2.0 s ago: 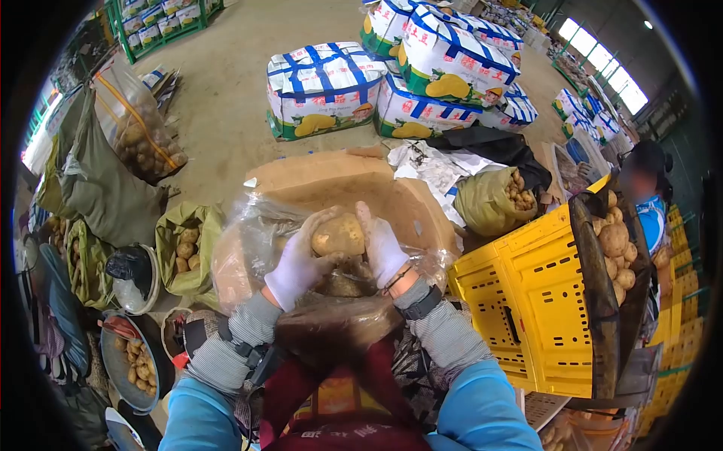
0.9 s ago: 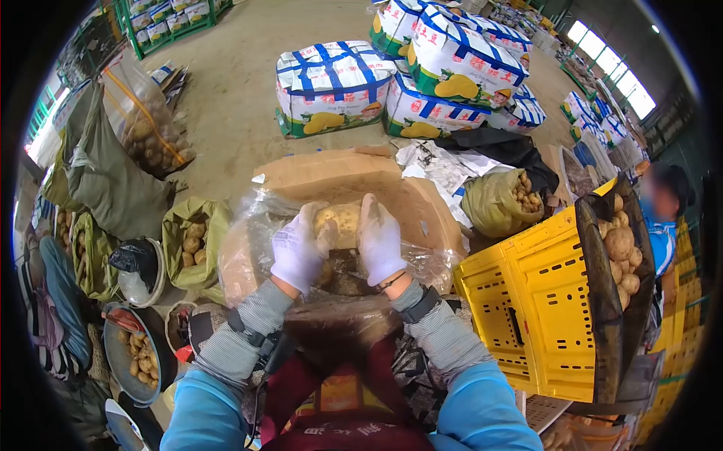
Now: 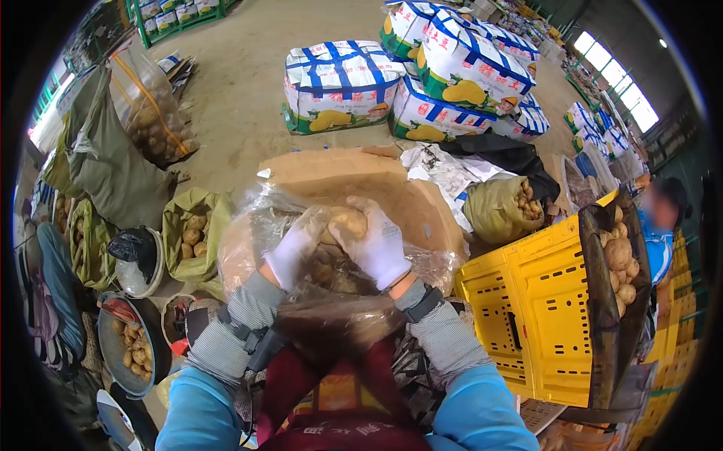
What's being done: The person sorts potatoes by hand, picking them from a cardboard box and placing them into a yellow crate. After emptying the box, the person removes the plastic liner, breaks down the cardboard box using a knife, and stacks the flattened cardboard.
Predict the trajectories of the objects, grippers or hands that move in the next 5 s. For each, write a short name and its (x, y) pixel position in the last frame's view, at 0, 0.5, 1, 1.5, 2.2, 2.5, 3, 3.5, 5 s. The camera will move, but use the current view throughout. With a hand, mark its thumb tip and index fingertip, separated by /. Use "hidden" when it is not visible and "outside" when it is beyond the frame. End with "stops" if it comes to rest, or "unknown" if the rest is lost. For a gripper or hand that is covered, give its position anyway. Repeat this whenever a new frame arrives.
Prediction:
large yellow potato: (345, 224) (347, 222) (335, 231) (327, 229) hidden hidden hidden hidden hidden
dirt-patched oval potato: hidden hidden hidden hidden hidden hidden (326, 233) (359, 227) (258, 178)
clear plastic liner: (325, 271) (325, 271) (325, 271) (325, 271) (325, 266) (308, 250) (312, 257) (331, 259) (331, 259)
left hand: (326, 210)/(339, 213) (343, 227)/(340, 197) (332, 214)/(325, 200) (320, 213)/(322, 206) (257, 201)/(263, 187) (230, 195)/(241, 183) (254, 195)/(265, 185) (356, 252)/(349, 206) (262, 200)/(248, 168)
right hand: (346, 216)/(355, 201) (346, 234)/(355, 200) (338, 252)/(346, 202) (345, 247)/(338, 201) (521, 202)/(515, 174) (315, 262)/(324, 255) (327, 221)/(326, 223) (350, 229)/(371, 200) (307, 245)/(311, 245)

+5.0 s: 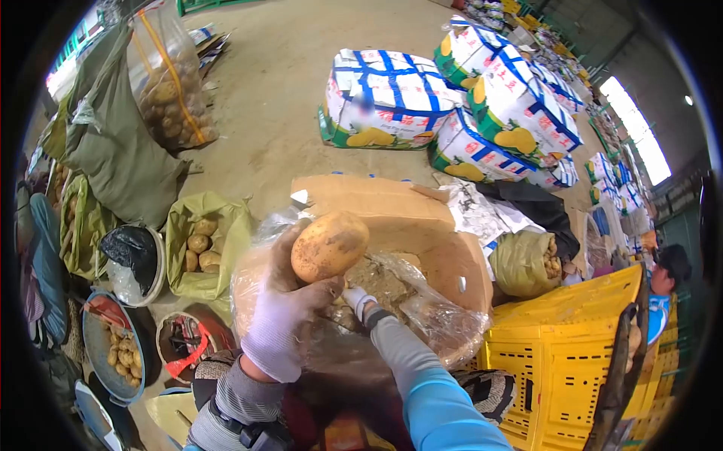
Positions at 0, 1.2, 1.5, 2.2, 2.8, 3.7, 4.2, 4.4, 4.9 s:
clear plastic liner: (367, 304) (375, 310) (374, 322) (383, 322) (365, 297) (371, 319) (355, 317) (350, 316) (359, 297)
left hand: (340, 286)/(312, 224) (377, 274)/(376, 263) (371, 273)/(371, 257) (300, 271)/(312, 249) (322, 278)/(335, 256) (348, 287)/(358, 270) (362, 317)/(370, 290) (365, 319)/(369, 289) (361, 307)/(369, 280)

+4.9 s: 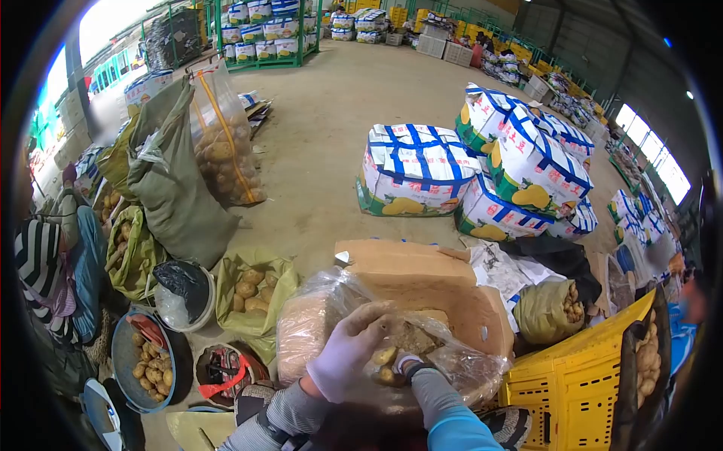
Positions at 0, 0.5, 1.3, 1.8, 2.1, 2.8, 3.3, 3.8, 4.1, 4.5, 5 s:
large oval potato: hidden hidden (447, 335) (438, 322) (435, 334) (444, 350) (450, 347) (455, 338) (664, 382) hidden hidden
clear plastic liner: (390, 342) (387, 344) (381, 357) (381, 357) (381, 357) (381, 357) (381, 357) (381, 357) (396, 363) (397, 363) (384, 362)
left hand: (390, 323)/(397, 309) (391, 311)/(394, 302) (437, 349)/(437, 311) (423, 318)/(437, 317) (428, 323)/(438, 320) (430, 318)/(444, 352) (461, 353)/(461, 345) (420, 344)/(433, 330) (413, 329)/(420, 324) (400, 321)/(400, 309) (362, 309)/(373, 298)
right hand: (392, 364)/(398, 356) (374, 362)/(381, 355) (467, 330)/(455, 313) (469, 315)/(479, 290) (447, 323)/(456, 306) (480, 326)/(454, 306) (482, 320)/(470, 303) (466, 342)/(459, 322) (661, 391)/(668, 379) unknown

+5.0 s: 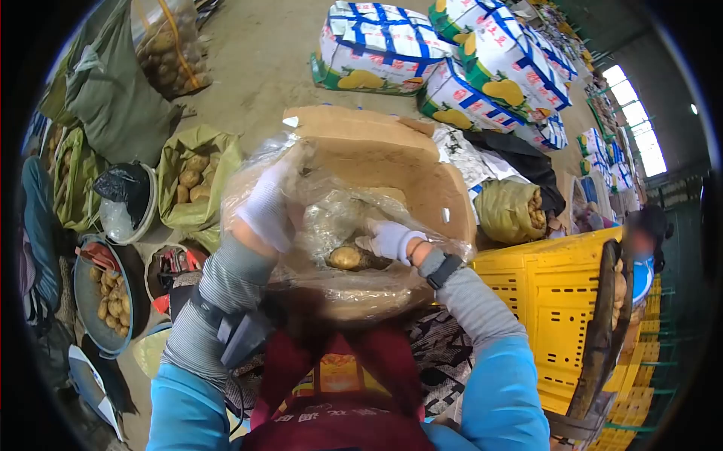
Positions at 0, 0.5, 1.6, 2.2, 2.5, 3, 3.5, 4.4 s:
oval golden potato: (345, 258) (335, 251) (408, 185) (404, 189) (403, 192) (398, 182) (382, 197) (386, 186)
left hand: (310, 156)/(324, 144) (296, 134)/(303, 130) (399, 204)/(403, 165) (401, 209)/(395, 159) (402, 224)/(400, 163) (393, 220)/(385, 152) (378, 189)/(380, 162) (357, 166)/(382, 152)
right hand: (365, 242)/(366, 229) (338, 259)/(339, 235) (408, 194)/(418, 167) (387, 213)/(421, 162) (387, 202)/(412, 171) (435, 176)/(414, 181) (384, 213)/(400, 185) (370, 203)/(394, 160)

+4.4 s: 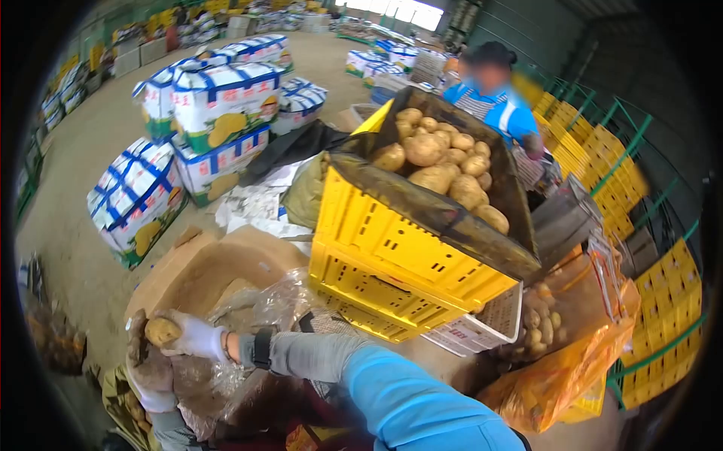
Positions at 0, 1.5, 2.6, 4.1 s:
oval golden potato: (163, 331) (502, 189) hidden hidden
clear plastic liner: (237, 355) (214, 349) (215, 351) (199, 371)
cardboard box: (220, 321) (220, 321) (220, 321) (207, 344)
left hand: (138, 343)/(141, 318) (209, 369)/(213, 372) (184, 381)/(193, 380) (155, 416)/(162, 415)
right hand: (166, 350)/(156, 310) (500, 193)/(496, 187) (440, 177)/(421, 150) (203, 330)/(205, 343)

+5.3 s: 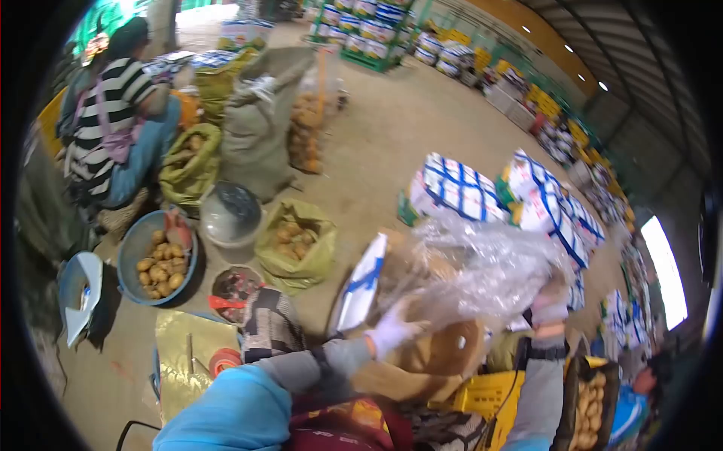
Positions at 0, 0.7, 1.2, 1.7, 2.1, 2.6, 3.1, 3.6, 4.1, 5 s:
clear plastic liner: (480, 271) (551, 246) (505, 304) (430, 291) (436, 329) (437, 281) (417, 276) (430, 270) (448, 278) (440, 305)
cardboard box: (412, 316) (414, 319) (431, 323) stops
left hand: (429, 326)/(424, 297) (440, 338)/(422, 288) (404, 286)/(415, 290) (408, 283)/(419, 276) (426, 323)/(441, 314) (406, 294)/(413, 285) (390, 261)/(404, 257) (404, 254)/(419, 252) (406, 257)/(427, 257) (405, 272)/(424, 272)
right hand: (535, 273)/(538, 256) (628, 212)/(626, 197) (609, 275)/(601, 264) (439, 331)/(459, 294) (453, 294)/(448, 285) (428, 314)/(441, 305) (454, 333)/(458, 328) (518, 316)/(508, 318) (595, 291)/(582, 289) (432, 378)/(425, 378)

